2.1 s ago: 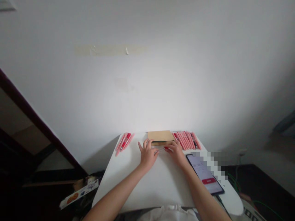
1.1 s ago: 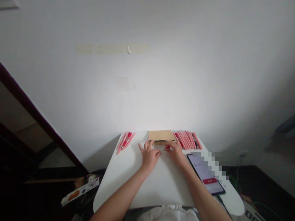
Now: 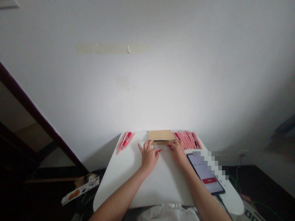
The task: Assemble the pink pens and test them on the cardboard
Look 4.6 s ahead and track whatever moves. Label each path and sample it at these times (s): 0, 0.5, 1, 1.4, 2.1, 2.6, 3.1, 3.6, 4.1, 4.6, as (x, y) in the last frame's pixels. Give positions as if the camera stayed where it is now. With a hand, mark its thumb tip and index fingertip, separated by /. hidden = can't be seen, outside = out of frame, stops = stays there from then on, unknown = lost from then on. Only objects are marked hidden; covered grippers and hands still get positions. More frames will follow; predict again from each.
left hand: (157, 152)/(158, 153) (156, 151)/(156, 153) (155, 152)/(156, 152) (155, 151)/(156, 152) (158, 152)/(159, 152) (156, 151)/(157, 151) (156, 151)/(156, 151) (155, 151)/(157, 151) (154, 149)/(155, 150) (152, 147)/(152, 147)
right hand: (170, 146)/(166, 146) (169, 148)/(165, 148) (169, 149)/(163, 148) (165, 150)/(163, 148) (165, 148)/(163, 146) (167, 147)/(165, 146) (166, 147)/(164, 147) (166, 147)/(163, 147) (161, 149)/(159, 150) (161, 150)/(157, 151)

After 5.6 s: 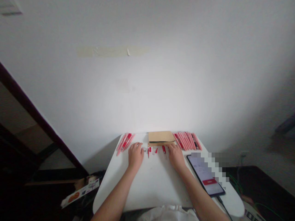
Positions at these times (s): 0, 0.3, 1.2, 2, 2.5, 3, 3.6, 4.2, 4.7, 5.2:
left hand: (142, 149)/(143, 144) (142, 149)/(143, 147) (142, 149)/(144, 146) (144, 146)/(146, 143) (152, 149)/(153, 147) (155, 152)/(157, 151) (155, 152)/(156, 152) (156, 153)/(156, 153) (155, 151)/(156, 151) (155, 151)/(157, 150)
right hand: (171, 150)/(166, 146) (171, 149)/(165, 146) (161, 154)/(157, 153) (161, 153)/(158, 154) (165, 149)/(161, 147) (167, 147)/(163, 145) (167, 146)/(164, 144) (166, 146)/(165, 146) (164, 146)/(164, 148) (164, 146)/(164, 149)

